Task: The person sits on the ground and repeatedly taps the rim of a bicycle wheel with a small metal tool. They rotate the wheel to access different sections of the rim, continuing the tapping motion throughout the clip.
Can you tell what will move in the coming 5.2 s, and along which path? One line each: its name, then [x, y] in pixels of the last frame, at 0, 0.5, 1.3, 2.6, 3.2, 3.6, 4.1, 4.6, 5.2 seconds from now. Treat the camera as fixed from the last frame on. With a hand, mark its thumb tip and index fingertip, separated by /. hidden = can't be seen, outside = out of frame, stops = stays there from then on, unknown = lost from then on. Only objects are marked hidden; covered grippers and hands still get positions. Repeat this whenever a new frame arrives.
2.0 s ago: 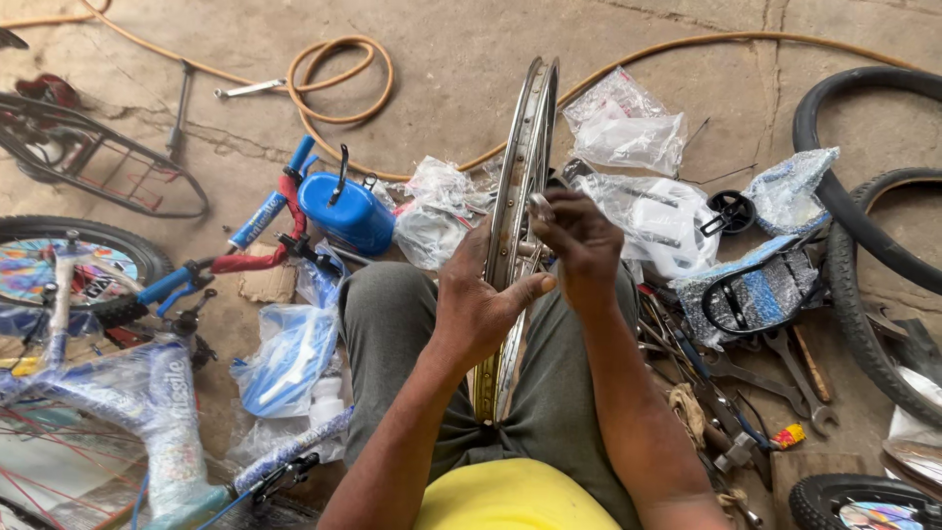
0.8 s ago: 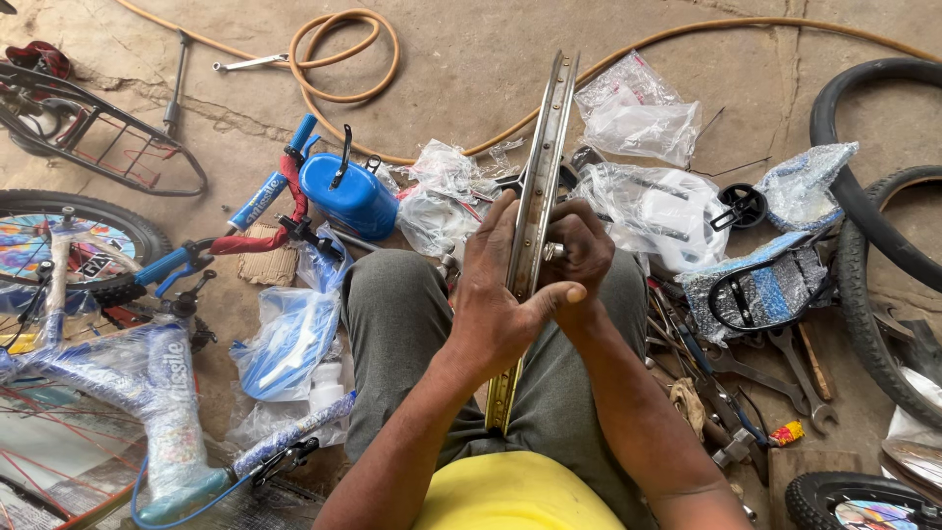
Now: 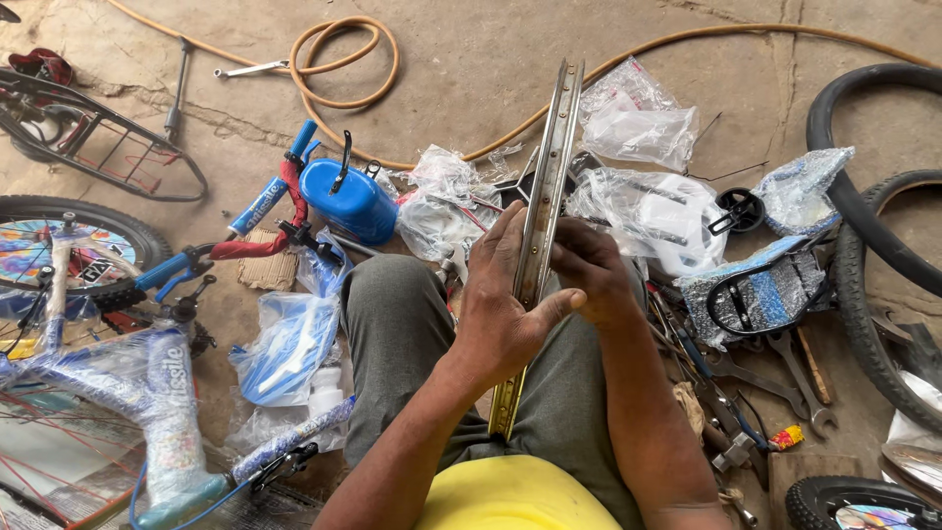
silver spoked bicycle wheel: [537, 247] [514, 233] [529, 240] [532, 245] [521, 238] [516, 230] [507, 227] [531, 228] [523, 226]
small metal spoke key: [540, 253] [527, 243] hidden hidden hidden hidden hidden [533, 271] [535, 238]
left hand: [585, 306]/[520, 212] [550, 279]/[481, 191] [577, 307]/[511, 209] [572, 285]/[513, 197] [546, 302]/[509, 222] [553, 296]/[503, 212] [527, 276]/[476, 206] [555, 288]/[508, 215] [552, 284]/[506, 223]
right hand: [555, 251]/[542, 229] [528, 247]/[528, 218] [528, 258]/[521, 208] [539, 268]/[536, 237] [526, 278]/[529, 271] [538, 280]/[516, 267] [480, 267]/[477, 239] [508, 261]/[528, 250] [539, 268]/[521, 260]

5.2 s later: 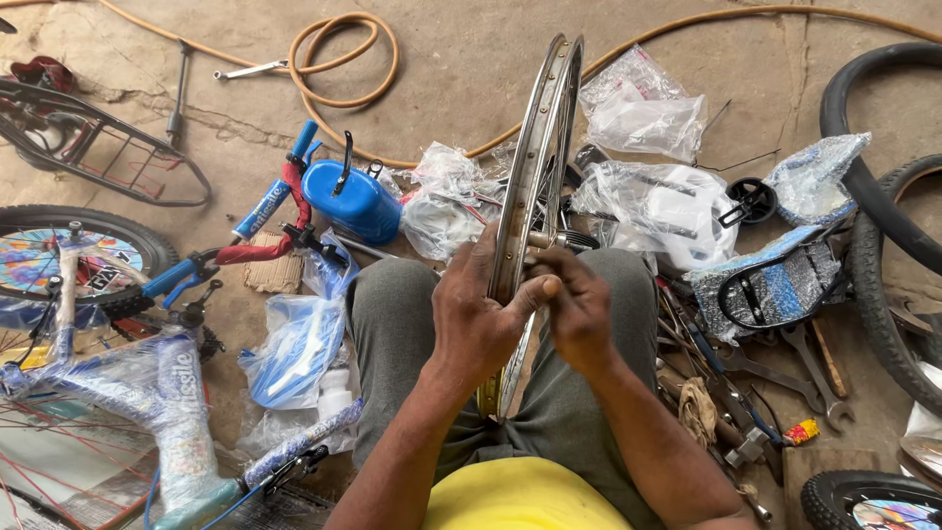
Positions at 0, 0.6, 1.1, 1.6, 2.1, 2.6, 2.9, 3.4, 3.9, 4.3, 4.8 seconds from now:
silver spoked bicycle wheel: [528, 230] [527, 243] [529, 244] [528, 240] [533, 245] [549, 245] [547, 246] [545, 248] [542, 253] [545, 252] [536, 253]
small metal spoke key: [540, 240] [539, 248] [544, 252] [549, 256] [556, 265] [564, 274] [568, 279] [565, 260] [562, 242] hidden hidden
left hand: [559, 288]/[510, 226] [565, 305]/[498, 225] [567, 287]/[499, 209] [570, 291]/[503, 212] [588, 309]/[517, 215] [595, 309]/[536, 223] [593, 311]/[532, 225] [597, 307]/[538, 221] [569, 291]/[539, 224] [571, 305]/[526, 228] [571, 282]/[517, 206]
right hand: [545, 270]/[527, 262] [541, 249]/[514, 248] [539, 263]/[513, 234] [526, 284]/[528, 224] [569, 293]/[549, 270] [533, 278]/[535, 253] [563, 301]/[560, 282] [539, 260]/[557, 237] [574, 252]/[569, 233] [546, 262]/[543, 238] [554, 243]/[535, 227]

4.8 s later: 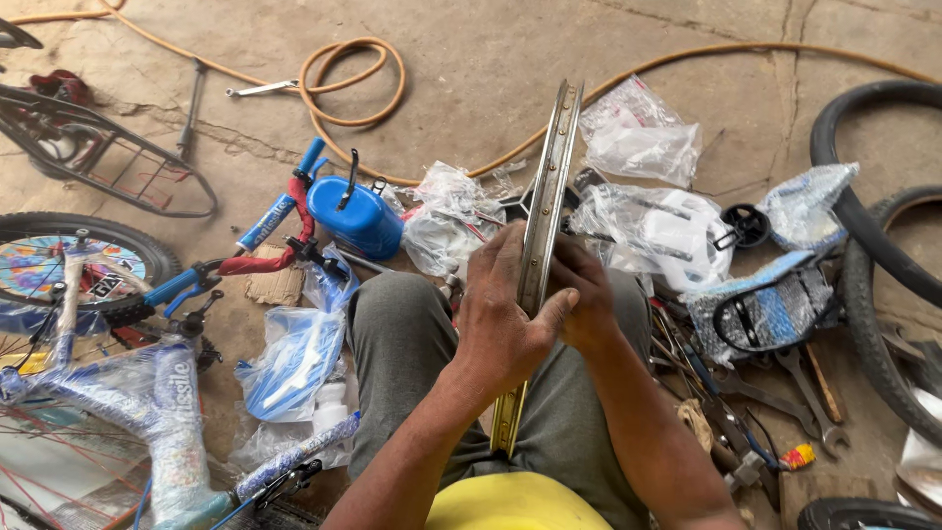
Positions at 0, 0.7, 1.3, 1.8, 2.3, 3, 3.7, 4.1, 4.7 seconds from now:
left hand: [569, 298]/[518, 223] [579, 303]/[524, 226] [579, 303]/[530, 231] [571, 296]/[526, 227] [579, 308]/[522, 228] [582, 307]/[526, 223] [563, 287]/[522, 234] [565, 285]/[526, 232] [541, 302]/[508, 249]
right hand: [553, 261]/[534, 245] [531, 261]/[544, 253] [542, 297]/[538, 254] [538, 280]/[532, 255] [553, 288]/[531, 251] [565, 273]/[542, 229] [536, 272]/[530, 250] [523, 271]/[542, 251] [528, 289]/[526, 283]

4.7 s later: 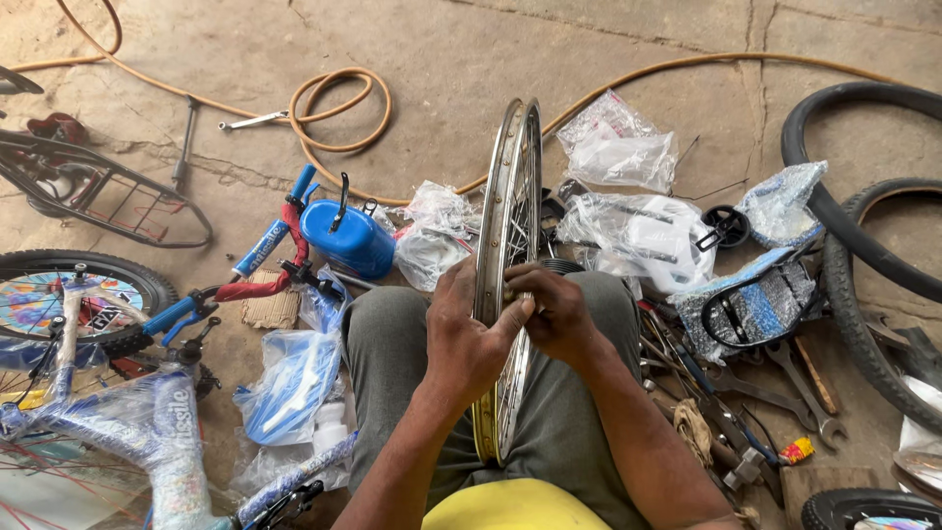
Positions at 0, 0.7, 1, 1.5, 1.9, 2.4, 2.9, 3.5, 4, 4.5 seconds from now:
small metal spoke key: hidden [532, 283] [510, 279] [519, 285] [527, 290] [521, 285] hidden hidden hidden [528, 278]
left hand: [526, 305]/[491, 256] [533, 339]/[492, 276] [534, 305]/[480, 234] [554, 317]/[500, 244] [549, 313]/[503, 251] [548, 310]/[501, 246] [541, 302]/[501, 250] [551, 307]/[504, 241] [549, 310]/[497, 242] [549, 309]/[494, 238]
right hand: [514, 295]/[512, 289] [517, 288]/[522, 274] [519, 280]/[508, 258] [528, 308]/[494, 263] [486, 295]/[507, 281] [514, 288]/[509, 275] [524, 292]/[512, 278] [538, 285]/[525, 269] [520, 256]/[494, 253] [495, 274]/[513, 267]

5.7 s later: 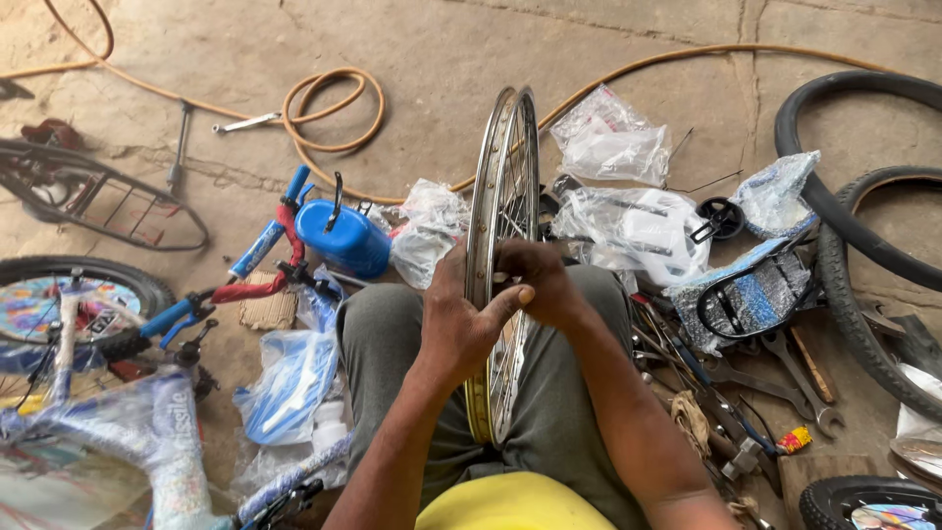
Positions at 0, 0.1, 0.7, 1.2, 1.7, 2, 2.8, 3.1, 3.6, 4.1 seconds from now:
left hand: [532, 293]/[487, 246] [530, 288]/[483, 241] [511, 315]/[484, 257] [516, 296]/[474, 242] [540, 299]/[494, 239] [538, 299]/[490, 237] [532, 294]/[482, 235] [524, 290]/[473, 229] [530, 291]/[476, 228] [529, 285]/[487, 231]
right hand: [489, 281]/[498, 273] [484, 277]/[487, 258] [512, 285]/[515, 273] [505, 286]/[497, 261] [529, 276]/[505, 250] [509, 288]/[497, 258] [495, 290]/[492, 246] [480, 283]/[483, 243] [488, 275]/[491, 261] [500, 279]/[492, 257]

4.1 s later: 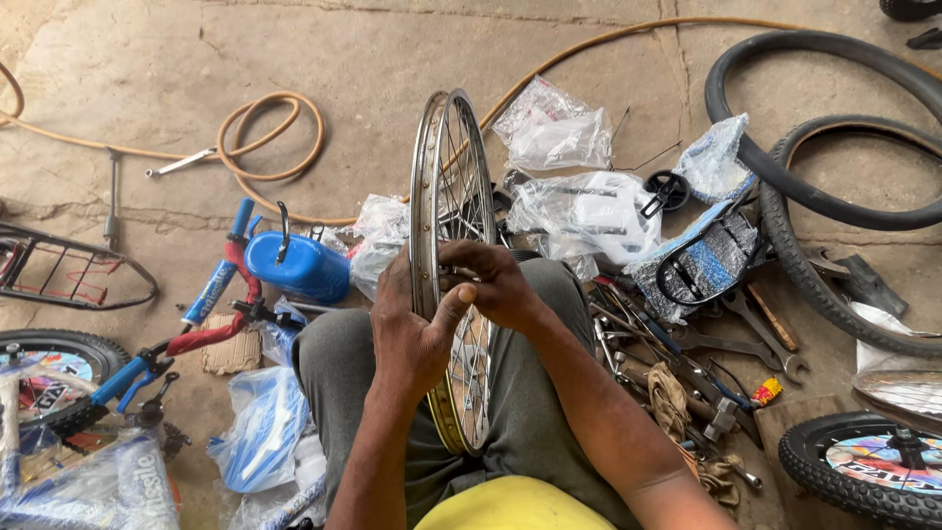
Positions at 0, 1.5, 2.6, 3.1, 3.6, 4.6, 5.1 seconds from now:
left hand: [474, 291]/[427, 242] [483, 280]/[423, 226] [488, 281]/[425, 220] [498, 281]/[438, 222] [506, 283]/[445, 227] [510, 282]/[453, 225] [504, 275]/[450, 221]
right hand: [451, 288]/[440, 266] [477, 281]/[441, 239] [456, 289]/[438, 239] [465, 272]/[460, 248] [461, 270]/[461, 256] [463, 269]/[466, 252] [485, 275]/[469, 242]

